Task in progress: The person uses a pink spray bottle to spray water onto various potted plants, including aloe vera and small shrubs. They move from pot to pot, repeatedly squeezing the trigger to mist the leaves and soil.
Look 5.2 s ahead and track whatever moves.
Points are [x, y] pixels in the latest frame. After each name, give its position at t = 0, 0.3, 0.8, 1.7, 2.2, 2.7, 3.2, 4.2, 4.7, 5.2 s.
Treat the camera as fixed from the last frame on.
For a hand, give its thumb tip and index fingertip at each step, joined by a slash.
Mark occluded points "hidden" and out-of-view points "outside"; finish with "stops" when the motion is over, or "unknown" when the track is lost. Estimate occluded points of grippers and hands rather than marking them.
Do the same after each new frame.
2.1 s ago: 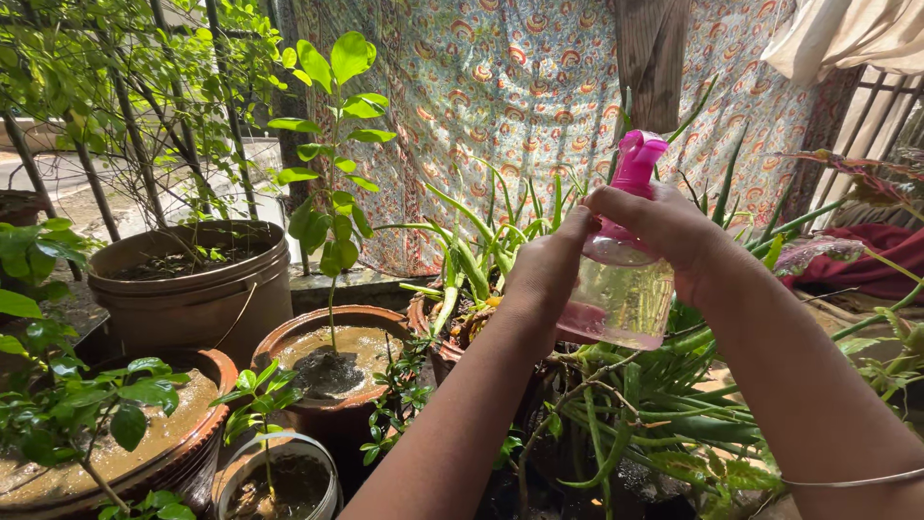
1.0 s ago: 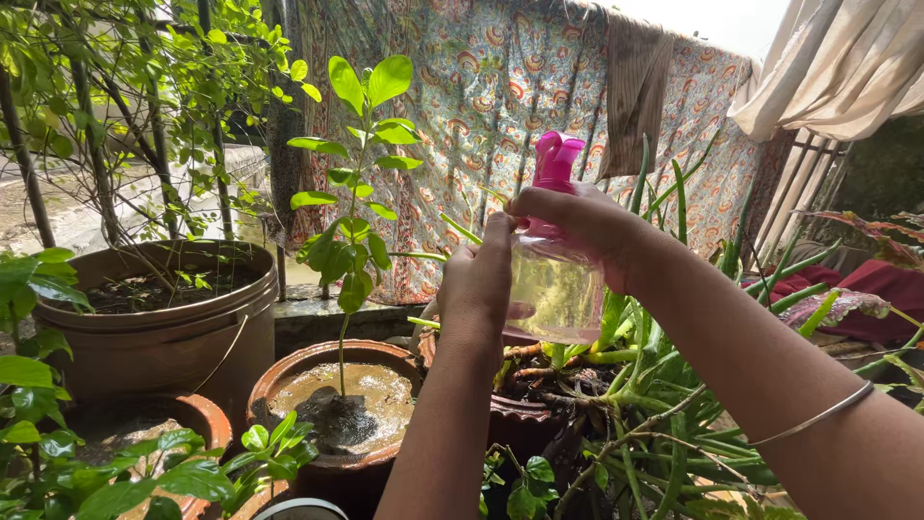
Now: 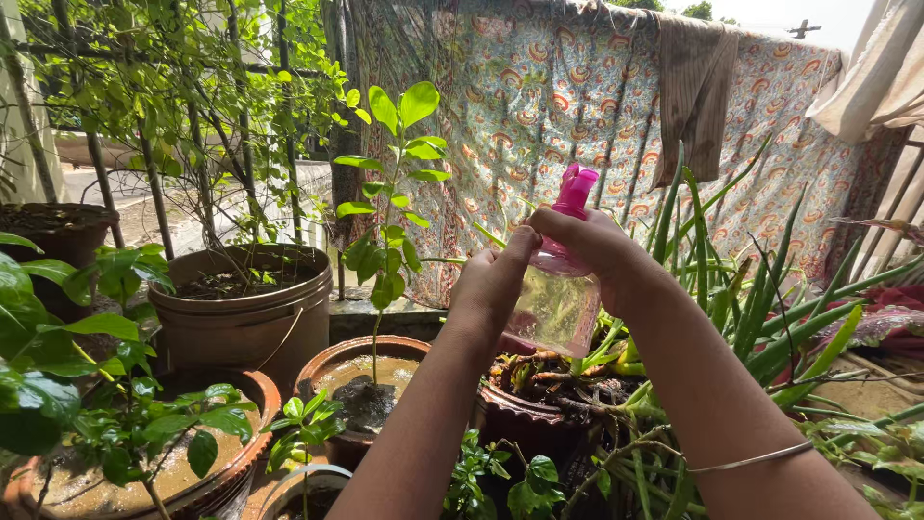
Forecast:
pink spray bottle: [557, 272] [605, 276] [651, 273] [506, 276] [522, 287] [603, 296] [541, 323] [421, 322] [434, 281] [430, 253]
left hand: [535, 228]/[520, 264] [588, 232]/[571, 267] [630, 228]/[617, 256] [483, 223]/[489, 260] [504, 241]/[519, 277] [602, 260]/[616, 296] [534, 275]/[551, 319] [385, 275]/[400, 309] [397, 234]/[395, 276] [390, 204]/[401, 246]
right hand: [537, 219]/[533, 229] [585, 223]/[580, 232] [633, 219]/[626, 226] [486, 217]/[485, 225] [509, 236]/[510, 245] [590, 245]/[587, 251] [526, 275]/[524, 279] [395, 259]/[393, 269] [403, 220]/[405, 223] [399, 193]/[399, 198]

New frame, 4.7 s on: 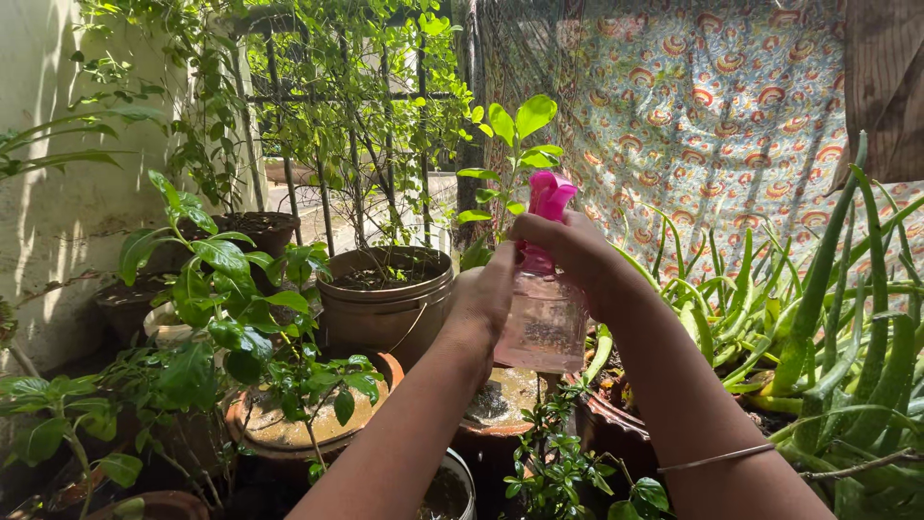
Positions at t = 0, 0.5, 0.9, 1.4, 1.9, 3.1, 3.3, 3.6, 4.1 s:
pink spray bottle: [543, 285] [540, 259] [515, 256] [506, 277] [463, 301] [507, 296] [512, 290] [517, 279] [477, 287]
left hand: [511, 242]/[510, 280] [506, 216]/[516, 253] [489, 213]/[508, 238] [496, 234]/[518, 266] [445, 253]/[491, 289] [470, 247]/[505, 278] [476, 241]/[506, 275] [483, 242]/[510, 275] [444, 271]/[469, 279]
right hand: [517, 230]/[519, 233] [513, 207]/[514, 211] [488, 200]/[490, 207] [483, 226]/[490, 238] [428, 266]/[448, 227] [474, 242]/[488, 235] [482, 236]/[490, 229] [490, 223]/[490, 220] [448, 230]/[454, 222]

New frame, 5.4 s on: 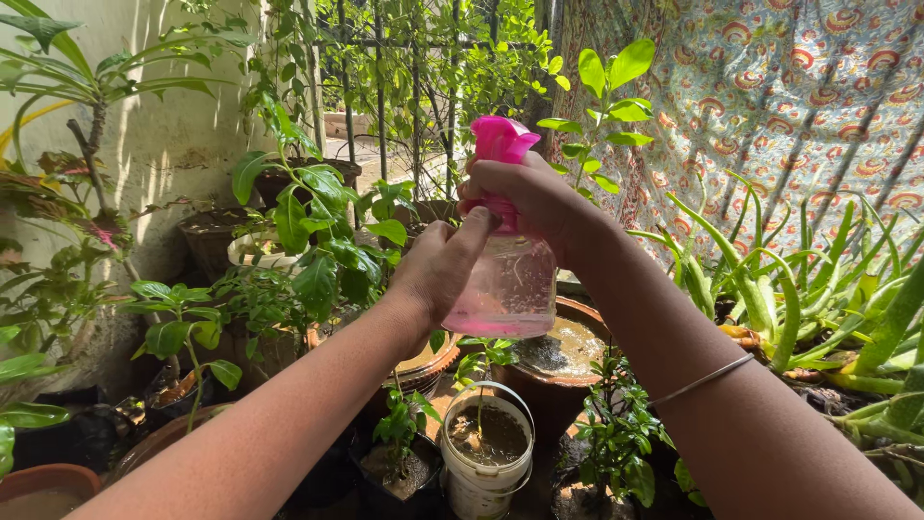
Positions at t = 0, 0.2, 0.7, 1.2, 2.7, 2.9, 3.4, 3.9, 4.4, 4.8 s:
pink spray bottle: [502, 243] [493, 243] [468, 271] [505, 282] [622, 267] [645, 270] [628, 279] [591, 287] [535, 263] [504, 261]
left hand: [491, 210]/[470, 246] [482, 210]/[465, 241] [475, 235]/[470, 247] [526, 248]/[546, 273] [638, 236]/[654, 263] [664, 240]/[670, 263] [642, 243]/[653, 266] [608, 248]/[619, 272] [540, 227]/[548, 249] [511, 226]/[512, 245]
right hand: [474, 179]/[470, 184] [467, 186]/[459, 171] [434, 216]/[423, 206] [467, 221]/[473, 227] [604, 214]/[606, 222] [625, 217]/[627, 223] [609, 224]/[610, 234] [571, 228]/[576, 245] [512, 206]/[515, 222] [476, 202]/[474, 219]

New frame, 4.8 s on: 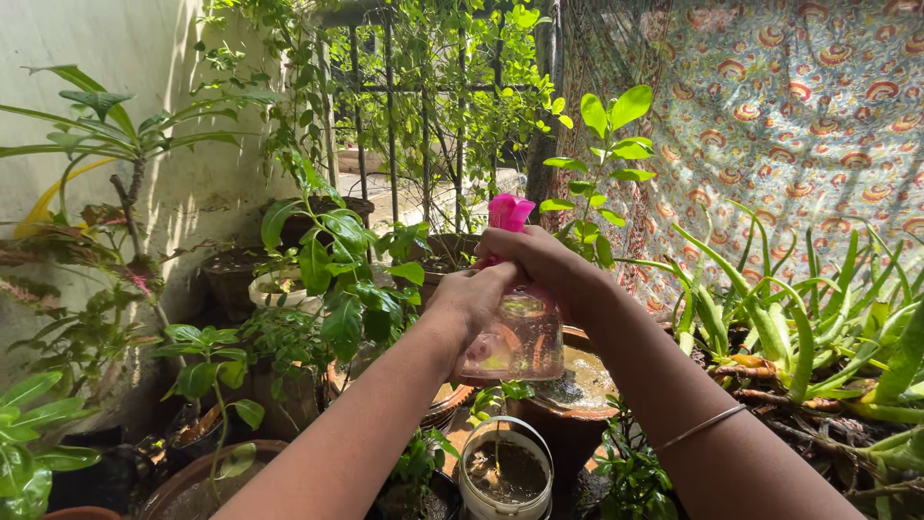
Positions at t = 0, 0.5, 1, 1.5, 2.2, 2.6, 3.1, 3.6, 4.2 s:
pink spray bottle: [511, 300] [522, 295] [544, 313] [467, 333] [453, 310] [436, 293] [405, 300] [359, 310] [423, 313]
left hand: [517, 268]/[519, 285] [531, 267]/[516, 278] [550, 276]/[547, 293] [469, 292]/[480, 311] [453, 272]/[457, 287] [433, 248]/[443, 270] [403, 260]/[408, 276] [355, 280]/[352, 288] [428, 284]/[407, 282]
right hand: [484, 246]/[482, 261] [497, 239]/[491, 252] [520, 261]/[518, 276] [439, 268]/[444, 283] [426, 250]/[429, 268] [404, 231]/[411, 249] [366, 239]/[369, 252] [313, 253]/[311, 266] [377, 259]/[373, 272]

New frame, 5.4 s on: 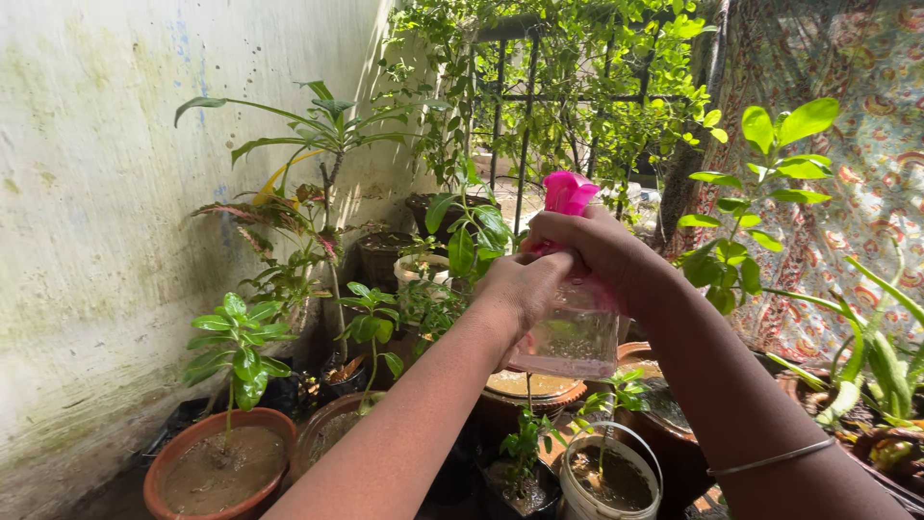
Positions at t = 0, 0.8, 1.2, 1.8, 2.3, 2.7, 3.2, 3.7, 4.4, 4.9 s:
pink spray bottle: [567, 287] [489, 293] [452, 273] [401, 265] [368, 250] [320, 247] [301, 275] [356, 279] [396, 288] [356, 303]
left hand: [578, 260]/[557, 263] [499, 268]/[485, 272] [452, 245]/[450, 258] [400, 236]/[400, 253] [362, 223]/[363, 236] [315, 208]/[297, 233] [304, 237]/[298, 265] [357, 247]/[336, 266] [393, 247]/[400, 271] [357, 258]/[366, 282]
right hand: [537, 234]/[530, 244] [461, 236]/[457, 245] [420, 217]/[418, 223] [367, 211]/[376, 205] [336, 199]/[343, 191] [290, 195]/[299, 204] [276, 222]/[285, 230] [329, 226]/[330, 231] [368, 239]/[371, 243] [328, 251]/[328, 256]

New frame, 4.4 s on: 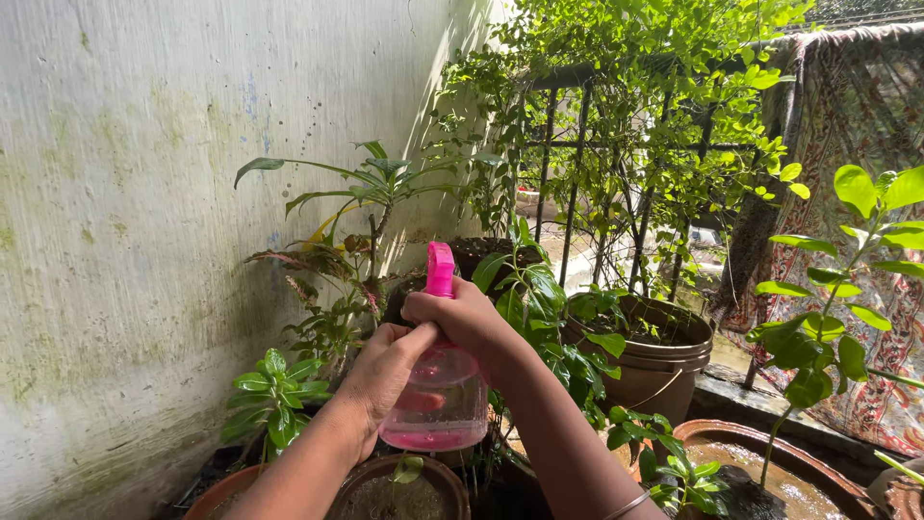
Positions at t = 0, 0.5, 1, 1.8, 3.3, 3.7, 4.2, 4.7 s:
pink spray bottle: [436, 360] [393, 374] [360, 377] [294, 395] [230, 414] [280, 398] [357, 376] [450, 348]
left hand: [436, 319]/[441, 340] [398, 329]/[405, 351] [366, 340]/[381, 350] [302, 353]/[331, 374] [234, 379]/[249, 396] [283, 366]/[299, 378] [358, 335]/[379, 356] [455, 314]/[466, 327]
right hand: [411, 305]/[414, 307] [369, 317]/[369, 319] [336, 320]/[341, 324] [285, 331]/[292, 334] [210, 357]/[211, 365] [257, 346]/[262, 350] [331, 314]/[339, 321] [422, 289]/[423, 299]

